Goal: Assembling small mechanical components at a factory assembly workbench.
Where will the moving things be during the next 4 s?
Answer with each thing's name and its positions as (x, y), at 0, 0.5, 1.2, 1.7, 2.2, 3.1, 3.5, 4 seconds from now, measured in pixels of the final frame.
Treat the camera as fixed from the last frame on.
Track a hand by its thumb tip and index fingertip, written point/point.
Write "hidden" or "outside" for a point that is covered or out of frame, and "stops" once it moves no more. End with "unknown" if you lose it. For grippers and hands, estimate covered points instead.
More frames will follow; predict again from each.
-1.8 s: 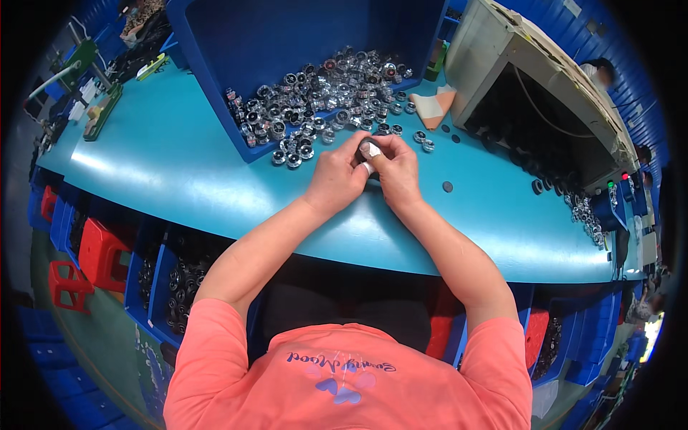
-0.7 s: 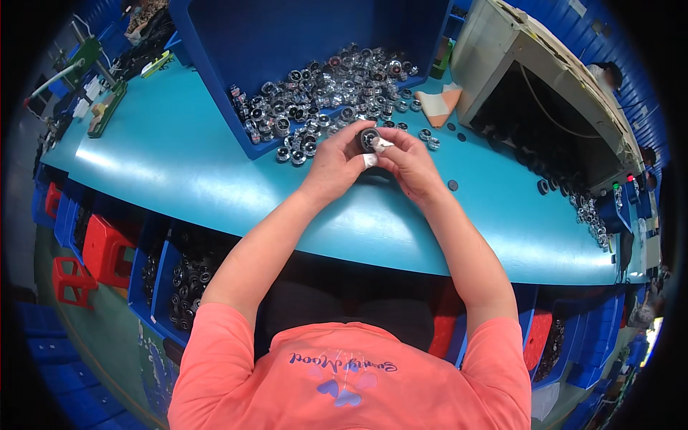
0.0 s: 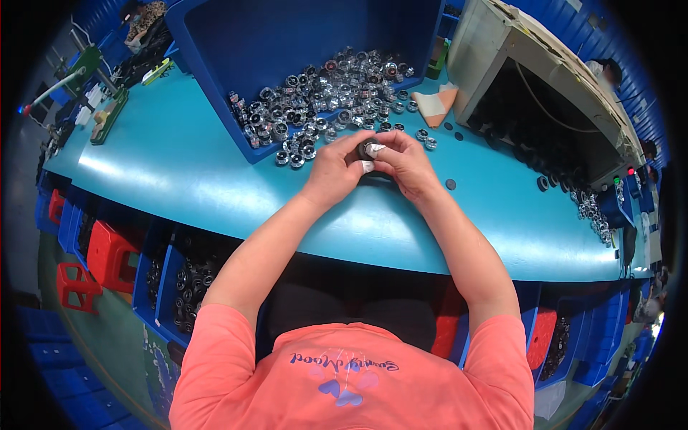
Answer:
left hand: (369, 163)/(375, 134) (372, 163)/(372, 134) (368, 163)/(370, 136) (367, 158)/(371, 131) (355, 139)/(373, 136) (362, 149)/(368, 122) (372, 161)/(370, 121) (375, 163)/(370, 127)
right hand: (374, 151)/(374, 140) (379, 144)/(374, 138) (376, 147)/(372, 137) (377, 145)/(370, 139) (378, 145)/(374, 128) (367, 158)/(372, 129) (372, 154)/(376, 124) (375, 157)/(374, 130)

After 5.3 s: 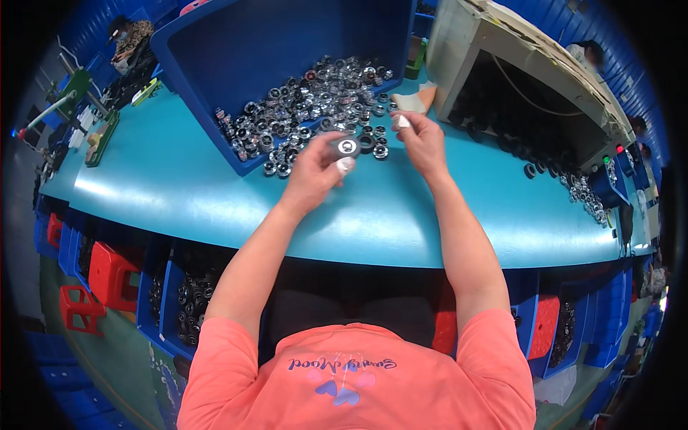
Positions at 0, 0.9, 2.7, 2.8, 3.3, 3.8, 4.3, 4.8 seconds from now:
black rubber toy tire: (367, 143) (367, 143) (349, 170) (346, 167) (335, 135) (316, 124) (339, 127) (343, 128)
chrome wheel hub: hidden hidden hidden hidden hidden hidden (376, 145) (375, 132)
left hand: (350, 163)/(345, 140) (293, 219)/(297, 202) (351, 172)/(359, 157) (349, 168)/(355, 152) (342, 145)/(338, 120) (326, 132)/(319, 106) (331, 129)/(340, 107) (326, 126)/(341, 112)
right hand: (396, 121)/(392, 116) (410, 149)/(415, 127) (369, 141)/(369, 136) (369, 138)/(369, 133) (355, 133)/(354, 144) (346, 174)/(347, 166) (370, 155)/(369, 141) (372, 145)/(370, 124)

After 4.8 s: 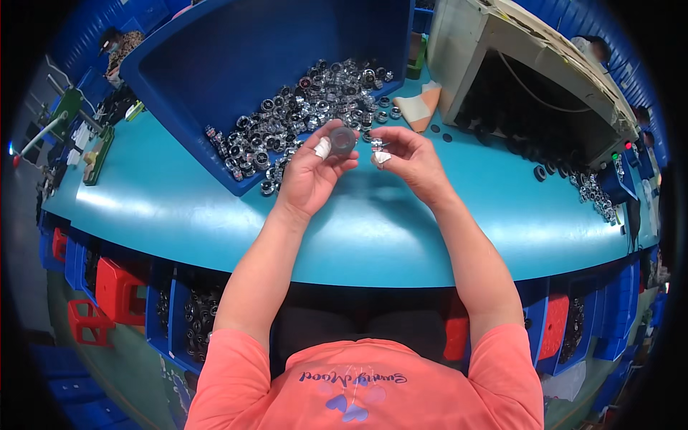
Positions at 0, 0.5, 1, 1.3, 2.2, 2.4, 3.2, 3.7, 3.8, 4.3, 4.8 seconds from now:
black rubber toy tire: (342, 141) (349, 145) (352, 147) (354, 151) (355, 153) (351, 147) (350, 152) (356, 149) stops
chrome wheel hub: (377, 144) (376, 147) (376, 141) (365, 147) (355, 154) (361, 148) (359, 155) (356, 151) stops
left hand: (323, 141)/(338, 123) (329, 143)/(345, 129) (332, 144)/(349, 131) (338, 147)/(351, 132) (373, 170)/(356, 136) (357, 158)/(356, 130) (355, 154)/(361, 139) (351, 150)/(363, 135) (348, 149)/(362, 136) (356, 155)/(363, 141) (356, 151)/(363, 136)
right hand: (374, 159)/(371, 135) (373, 162)/(374, 136) (375, 156)/(382, 140) (366, 163)/(374, 155) (364, 170)/(359, 148) (362, 163)/(365, 141) (364, 168)/(359, 144) (363, 163)/(360, 140) stops

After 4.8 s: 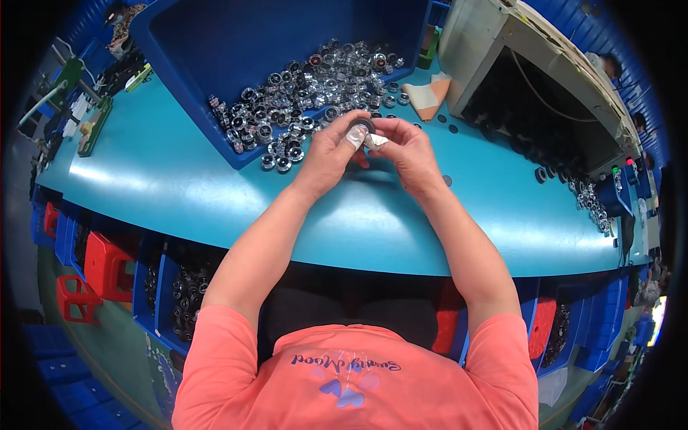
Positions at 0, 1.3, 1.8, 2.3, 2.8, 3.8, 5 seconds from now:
left hand: (363, 130)/(370, 117) (361, 134)/(368, 121) (356, 129)/(365, 118) (369, 153)/(371, 120) (365, 156)/(368, 124) (382, 156)/(382, 123) (380, 159)/(384, 132)

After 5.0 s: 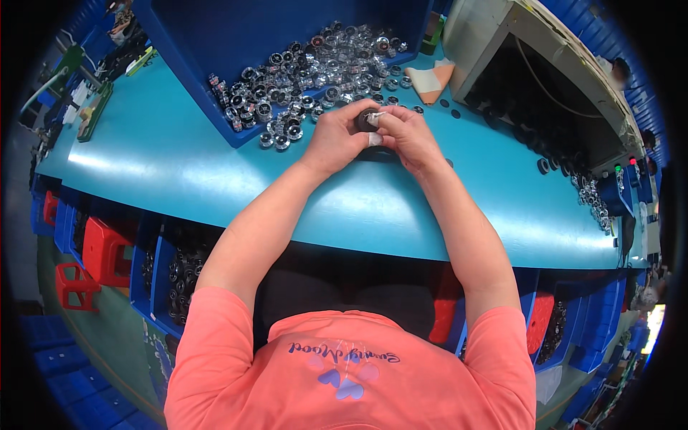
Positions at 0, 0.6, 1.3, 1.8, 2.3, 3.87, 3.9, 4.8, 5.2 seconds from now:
black rubber toy tire: (368, 120) (367, 121) (365, 117) (365, 113) (365, 119) (360, 118) (361, 119) (354, 115) (172, 274)
chrome wheel hub: (369, 120) (369, 121) (365, 117) (365, 113) hidden (362, 118) (363, 119) (355, 114) hidden
left hand: (381, 139)/(385, 112) (380, 139)/(383, 110) (378, 136)/(378, 105) (374, 133)/(376, 100) (369, 136)/(371, 107) (371, 134)/(369, 106) (371, 135)/(369, 107) (367, 133)/(357, 104) (183, 274)/(172, 260)
right hand: (372, 117)/(368, 114) (375, 120)/(369, 113) (379, 118)/(370, 111) (380, 117)/(371, 100) (367, 133)/(368, 101) (371, 129)/(361, 115) (370, 129)/(362, 116) (432, 92)/(427, 90) (479, 111)/(492, 96)

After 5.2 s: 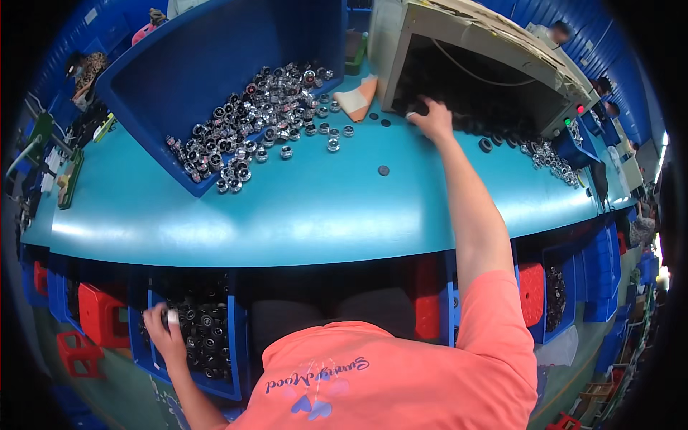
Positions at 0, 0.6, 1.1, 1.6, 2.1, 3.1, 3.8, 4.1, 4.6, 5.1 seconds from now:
black rubber toy tire: (417, 109) (370, 136) (322, 154) (323, 166) (326, 177) (326, 176) (327, 175) (323, 175) (324, 168) (324, 168)
black rubber toy tire: hidden (383, 135) (334, 153) (363, 147) (363, 147) (363, 147) (363, 147) (363, 147) (363, 147) (378, 162)
left hand: (175, 317)/(163, 306) (239, 233)/(237, 218) (314, 153)/(319, 139) (321, 166)/(329, 157) (324, 178)/(331, 168) (326, 177)/(331, 168) (327, 176)/(332, 168) (321, 175)/(330, 166) (323, 168)/(330, 154) (324, 169)/(332, 157)
right hand: (408, 114)/(418, 96) (374, 151)/(372, 127) (331, 166)/(333, 146) (418, 82)/(422, 71) (422, 41)/(430, 34) (419, 34)/(430, 27) (397, 43)/(407, 32) (388, 72)/(395, 62) (405, 105)/(407, 90) (373, 173)/(381, 155)

